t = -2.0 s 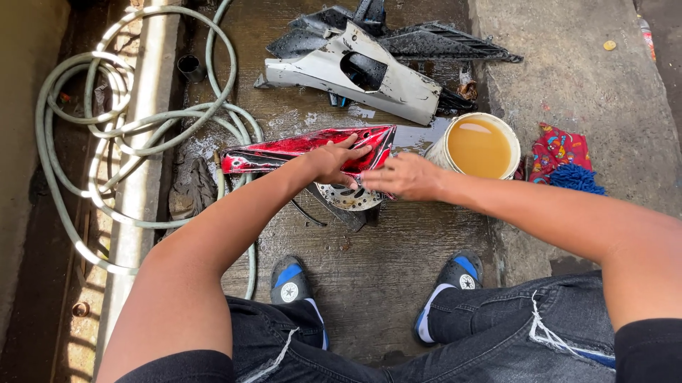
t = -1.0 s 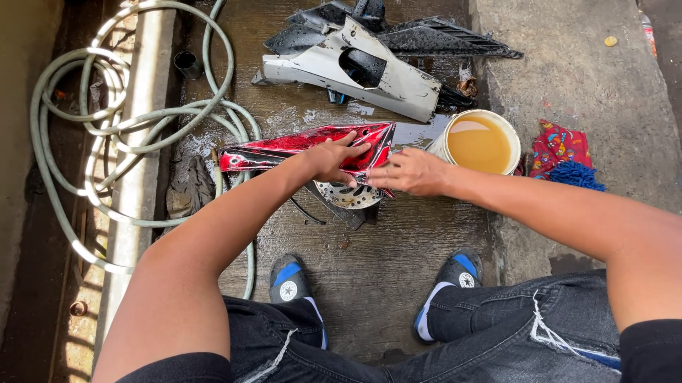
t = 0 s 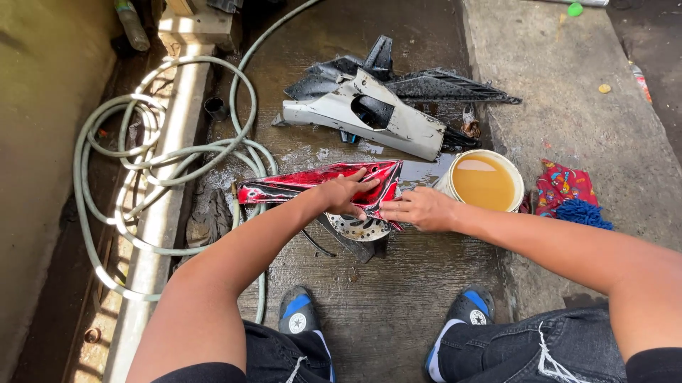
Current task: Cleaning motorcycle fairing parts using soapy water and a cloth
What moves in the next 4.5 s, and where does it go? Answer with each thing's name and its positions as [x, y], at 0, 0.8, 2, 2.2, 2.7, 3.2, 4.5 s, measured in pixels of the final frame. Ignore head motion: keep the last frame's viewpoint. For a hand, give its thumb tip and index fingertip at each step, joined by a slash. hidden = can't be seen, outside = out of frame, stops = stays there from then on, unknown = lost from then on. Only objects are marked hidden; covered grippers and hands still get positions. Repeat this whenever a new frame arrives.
right hand: [404, 208]/[382, 211] [408, 203]/[383, 205] [403, 198]/[380, 199] [400, 201]/[378, 201] [405, 214]/[385, 216] [418, 226]/[399, 229] [414, 185]/[391, 182]

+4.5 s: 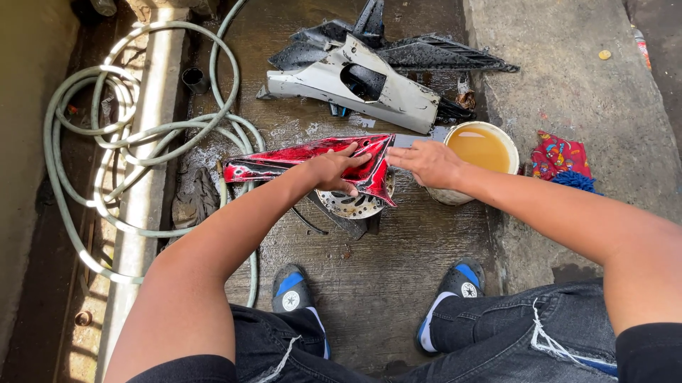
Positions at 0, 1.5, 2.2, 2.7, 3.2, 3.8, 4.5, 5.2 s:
right hand: [407, 159]/[383, 156] [391, 183]/[367, 184] [394, 192]/[375, 193] [391, 187]/[370, 192] [404, 171]/[380, 175] [397, 182]/[373, 187] [395, 173]/[369, 175] [406, 165]/[382, 165]

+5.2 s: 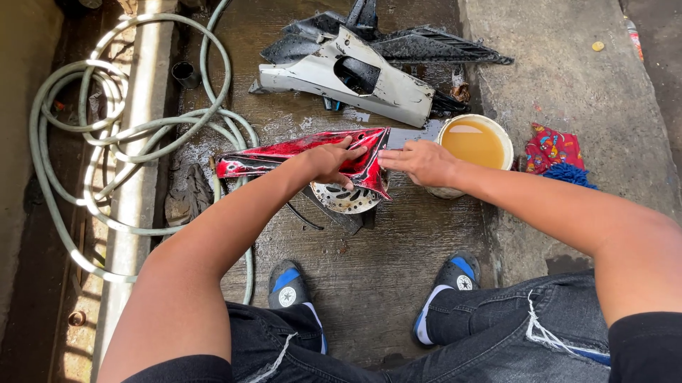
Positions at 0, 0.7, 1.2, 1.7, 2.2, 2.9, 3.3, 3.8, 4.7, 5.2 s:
right hand: [402, 161]/[378, 160] [412, 144]/[382, 137] [409, 150]/[383, 136] [408, 154]/[381, 143] [411, 146]/[384, 134] [416, 142]/[391, 131] [414, 144]/[390, 137] [415, 137]/[393, 130] [414, 140]/[393, 132] [403, 122]/[394, 123]

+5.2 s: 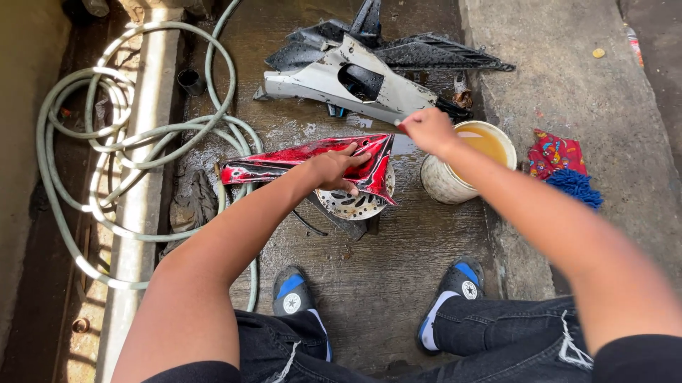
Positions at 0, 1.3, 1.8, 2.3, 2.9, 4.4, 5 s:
small reddish-brown scrubbing cloth: [403, 124] [397, 141] [398, 156] stops
right hand: [404, 127]/[395, 127] [397, 136]/[400, 137] [394, 145]/[397, 143] stops

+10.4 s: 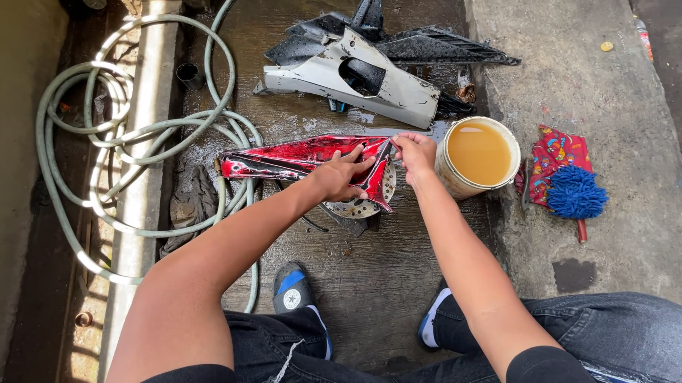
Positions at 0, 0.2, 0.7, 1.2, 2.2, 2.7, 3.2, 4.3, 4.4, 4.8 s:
small reddish-brown scrubbing cloth: [395, 146] [395, 147] [395, 148] [395, 145] [399, 146] [394, 148] [392, 151] [472, 147] [448, 143] [397, 137]
right hand: [395, 138]/[397, 137] [395, 140]/[397, 139] [394, 142]/[397, 140] [394, 138]/[398, 137] [397, 140]/[399, 136] [392, 139]/[394, 139] [389, 142]/[392, 141] [465, 125]/[455, 133] [437, 120]/[424, 130] [394, 142]/[395, 137]

